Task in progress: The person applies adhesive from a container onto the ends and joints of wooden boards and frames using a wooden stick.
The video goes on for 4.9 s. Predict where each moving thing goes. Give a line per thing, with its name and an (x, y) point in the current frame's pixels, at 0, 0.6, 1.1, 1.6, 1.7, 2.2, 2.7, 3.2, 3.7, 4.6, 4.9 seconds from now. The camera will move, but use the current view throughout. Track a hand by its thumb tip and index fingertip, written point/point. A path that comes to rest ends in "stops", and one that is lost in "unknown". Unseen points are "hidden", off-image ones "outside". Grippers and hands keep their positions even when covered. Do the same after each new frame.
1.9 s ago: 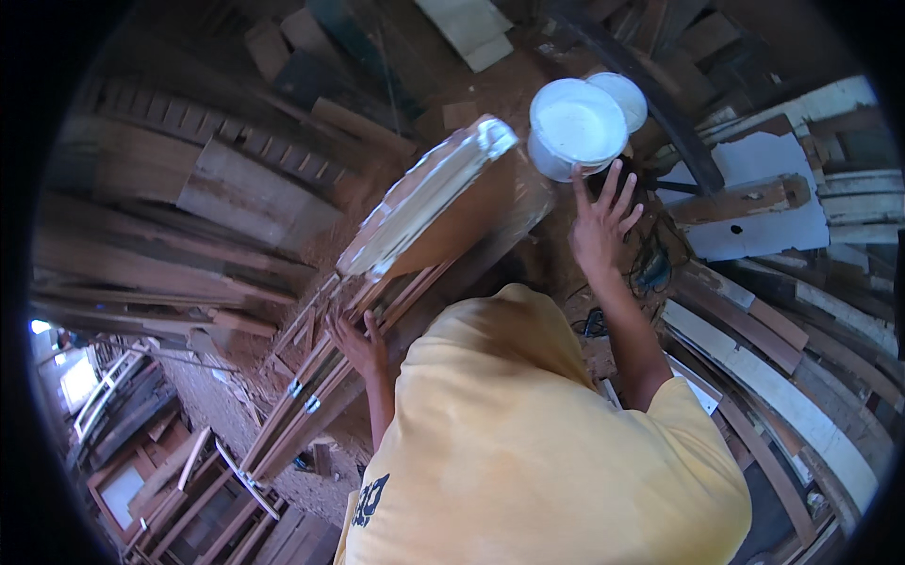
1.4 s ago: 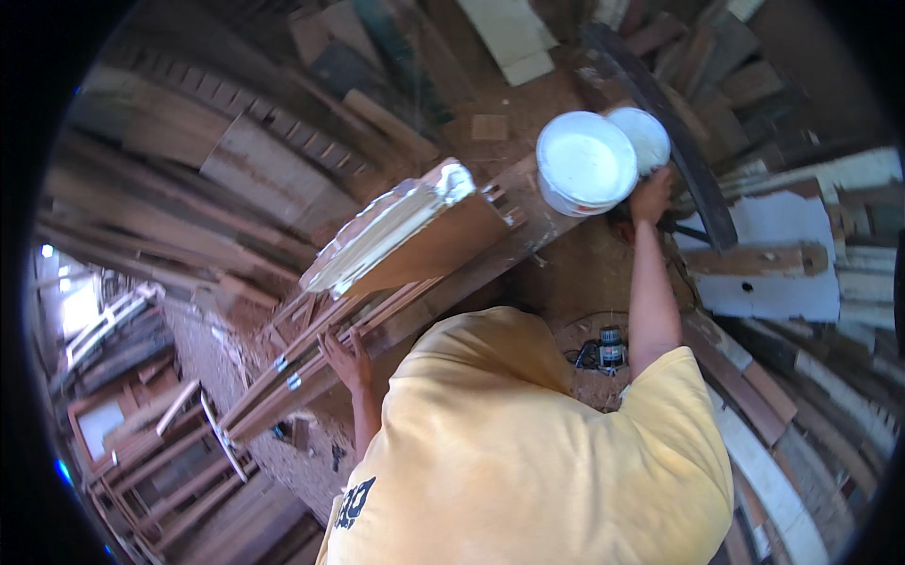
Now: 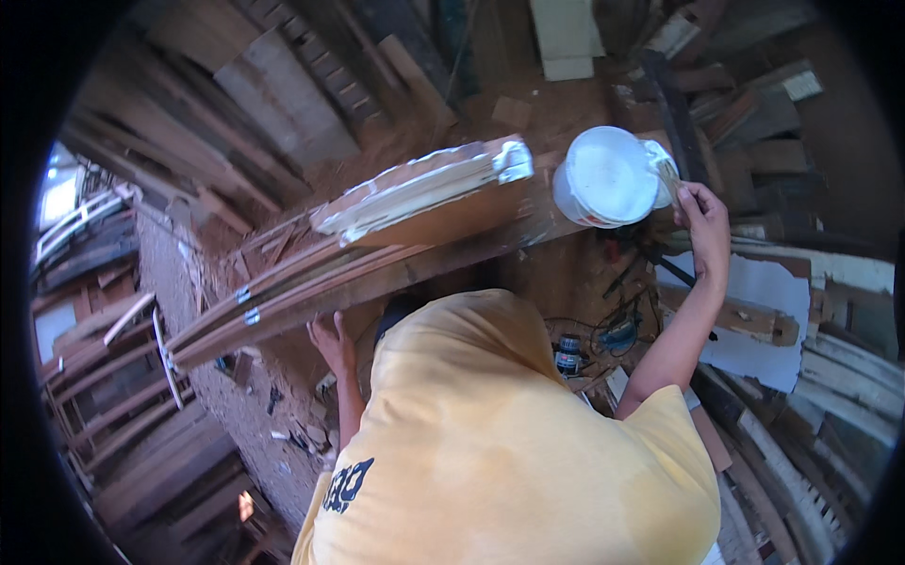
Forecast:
wooden glue stick: (670, 184) (684, 171) (736, 198) (760, 156) (718, 151) (230, 337) (232, 370) (267, 357) (287, 404) (365, 466) (363, 462)
narrow wooden board with tenon ends: (226, 212) (226, 212) (226, 212) (226, 212) (226, 212) (226, 212) (202, 217) (117, 262) (123, 351) (218, 484) (218, 491)
left hand: (339, 316)/(321, 314) (350, 316)/(330, 319) (325, 337)/(315, 338) (239, 321)/(230, 321) (226, 300)/(218, 299) (245, 163)/(241, 150) (232, 201)/(234, 196) (158, 222)/(156, 212) (149, 279)/(156, 254) (219, 373)/(224, 348) (217, 378)/(221, 350)
right hand: (679, 188)/(675, 181) (698, 187)/(692, 184) (736, 217)/(730, 209) (745, 233)/(733, 195) (698, 272)/(697, 185) (236, 399)/(240, 368) (238, 400)/(250, 391) (284, 399)/(291, 372) (294, 431)/(300, 416) (378, 488)/(380, 475) (378, 482)/(376, 476)

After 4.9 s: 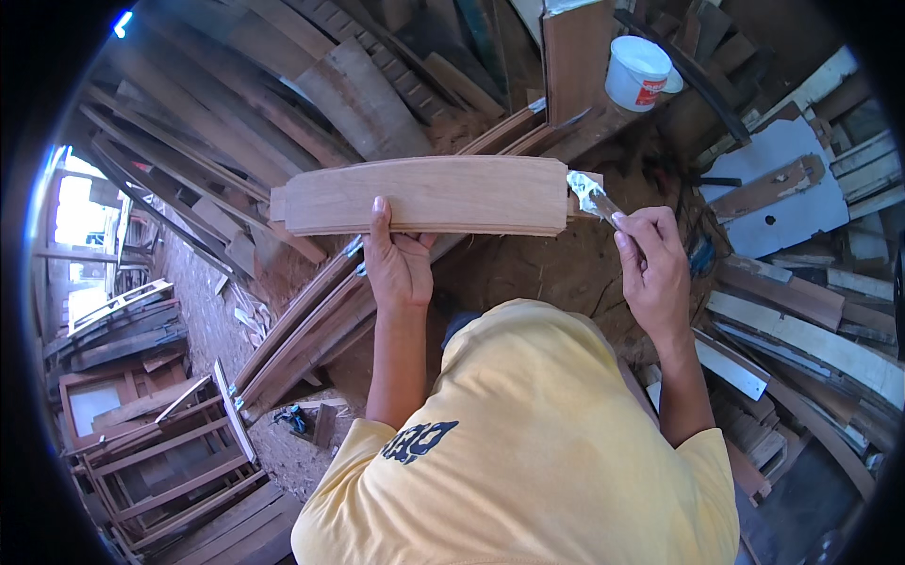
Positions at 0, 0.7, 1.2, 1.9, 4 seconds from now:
wooden glue stick: (602, 203) (591, 201) (532, 125) (668, 63) (681, 99)
narrow wooden board with tenon ends: (427, 196) (413, 198) (378, 177) (398, 191) (575, 185)
left hand: (377, 202)/(379, 189) (359, 213)/(365, 197) (330, 194)/(339, 180) (344, 227)/(346, 210) (480, 198)/(505, 222)
right hand: (624, 234)/(621, 220) (630, 231)/(616, 210) (574, 157)/(557, 134) (671, 63)/(675, 65) (692, 88)/(687, 80)

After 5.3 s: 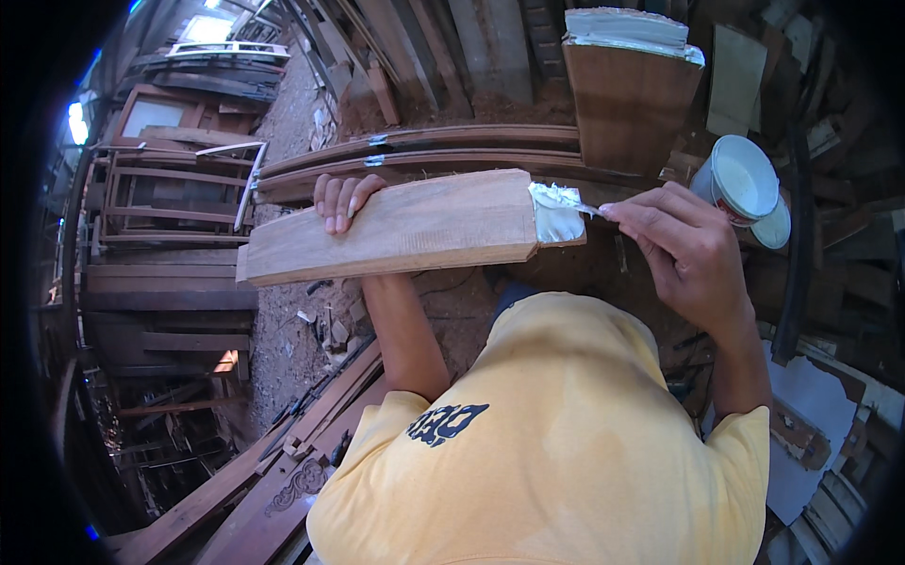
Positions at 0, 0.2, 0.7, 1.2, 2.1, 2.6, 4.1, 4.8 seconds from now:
wooden glue stick: (584, 209) (588, 236) (602, 230) (590, 226) (605, 200) (615, 189) (686, 157) (750, 176)
narrow wooden board with tenon ends: (404, 225) (400, 227) (395, 217) (403, 201) (410, 183) (415, 173) (382, 200) (503, 203)
left hand: (316, 189)/(318, 216) (317, 189)/(319, 218) (320, 192)/(329, 204) (326, 191)/(359, 169) unknown
right hand: (636, 227)/(617, 212) (632, 246)/(617, 233) (646, 233)/(631, 219) (640, 230)/(629, 218) (647, 215)/(633, 199) (650, 214)/(641, 196) (721, 188)/(715, 177) (762, 186)/(755, 185)

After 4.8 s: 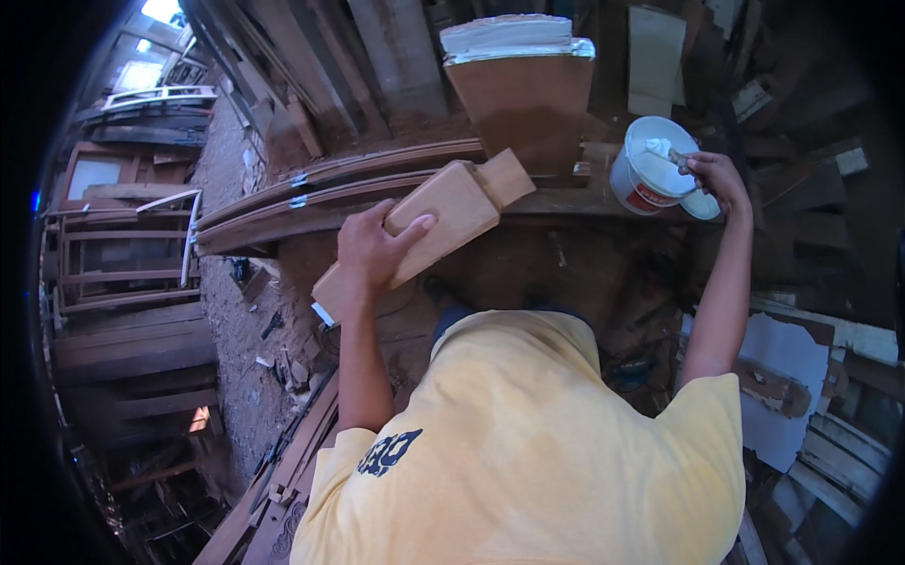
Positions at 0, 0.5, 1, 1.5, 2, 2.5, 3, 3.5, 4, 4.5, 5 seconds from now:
wooden glue stick: (674, 157) (617, 201) (601, 191) (576, 216) (572, 194) (574, 209) (591, 233) (587, 214) (573, 173) (544, 232) (554, 195)
narrow wooden board with tenon ends: (421, 230) (472, 219) (453, 228) (434, 231) (422, 240) (417, 247) (417, 235) (401, 226) (386, 225) stops
left hand: (431, 221)/(400, 209) (500, 214)/(460, 179) (484, 219)/(449, 189) (468, 215)/(423, 197) (454, 230)/(410, 209) (450, 244)/(404, 212) (439, 232)/(406, 215) (416, 245)/(392, 220) (387, 231)/(390, 224) (389, 228)/(392, 220) (392, 235)/(389, 222)
right hand: (689, 164)/(681, 165) (660, 226)/(649, 210) (643, 222)/(631, 200) (617, 237)/(608, 219) (628, 217)/(615, 196) (624, 218)/(604, 206) (638, 232)/(622, 220) (640, 237)/(627, 217) (630, 202)/(603, 181) (601, 233)/(582, 222) (599, 197)/(581, 188)

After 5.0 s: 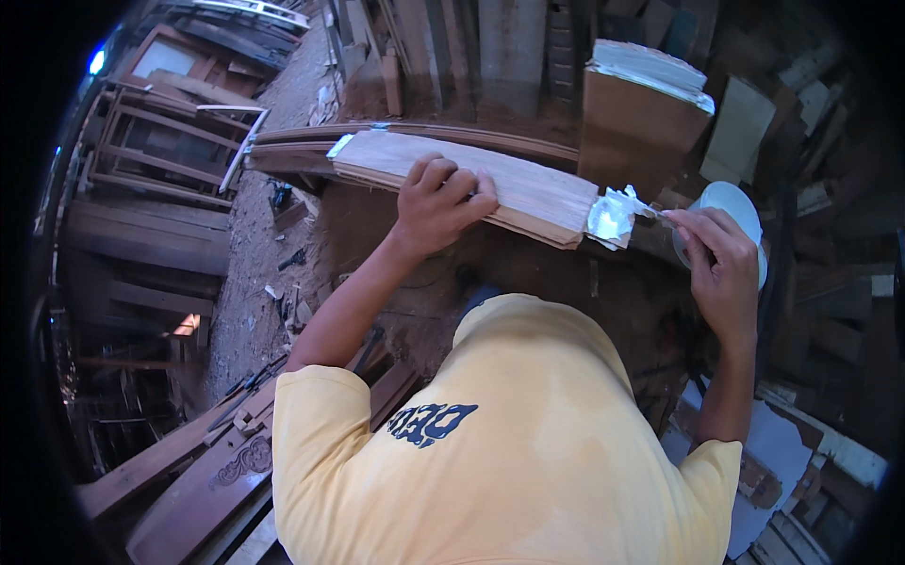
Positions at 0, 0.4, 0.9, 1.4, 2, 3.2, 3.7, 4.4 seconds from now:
wooden glue stick: (649, 212) (611, 205) (567, 142) (493, 108) (494, 125) (478, 141) (472, 138) (455, 128)
narrow wooden board with tenon ends: (474, 184) (445, 170) (306, 114) (296, 100) (317, 92) (323, 97) (327, 99) (331, 101)
left hand: (481, 199)/(485, 185) (467, 185)/(473, 174) (306, 94)/(305, 90) (274, 84)/(304, 71) (303, 83)/(328, 77) (332, 91)/(346, 91) (338, 90)/(348, 92) (344, 98)/(351, 96)
right hand: (686, 226)/(674, 213) (656, 216)/(642, 204) (587, 157)/(583, 147) (498, 122)/(504, 115) (488, 143)/(505, 135) (469, 156)/(487, 148) (463, 152)/(481, 144) (449, 141)/(464, 133)

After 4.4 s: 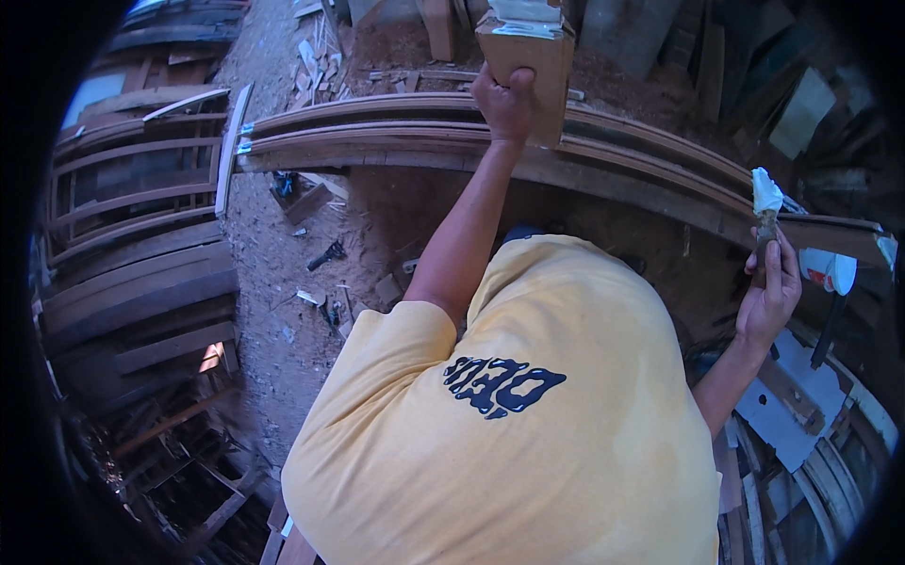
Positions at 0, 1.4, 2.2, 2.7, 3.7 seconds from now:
wooden glue stick: (766, 216) (602, 202) (408, 132) (421, 138) (423, 129)
narrow wooden board with tenon ends: (532, 79) (527, 79) (527, 79) (592, 152) (604, 160)
left hand: (528, 68)/(519, 60) (558, 233)/(554, 220) (403, 143)/(404, 140) (411, 142)/(417, 127) (412, 142)/(415, 121)
right hand: (775, 246)/(773, 224) (587, 213)/(600, 205) (524, 199)/(550, 183) (554, 145)/(596, 137) (546, 158)/(594, 167)

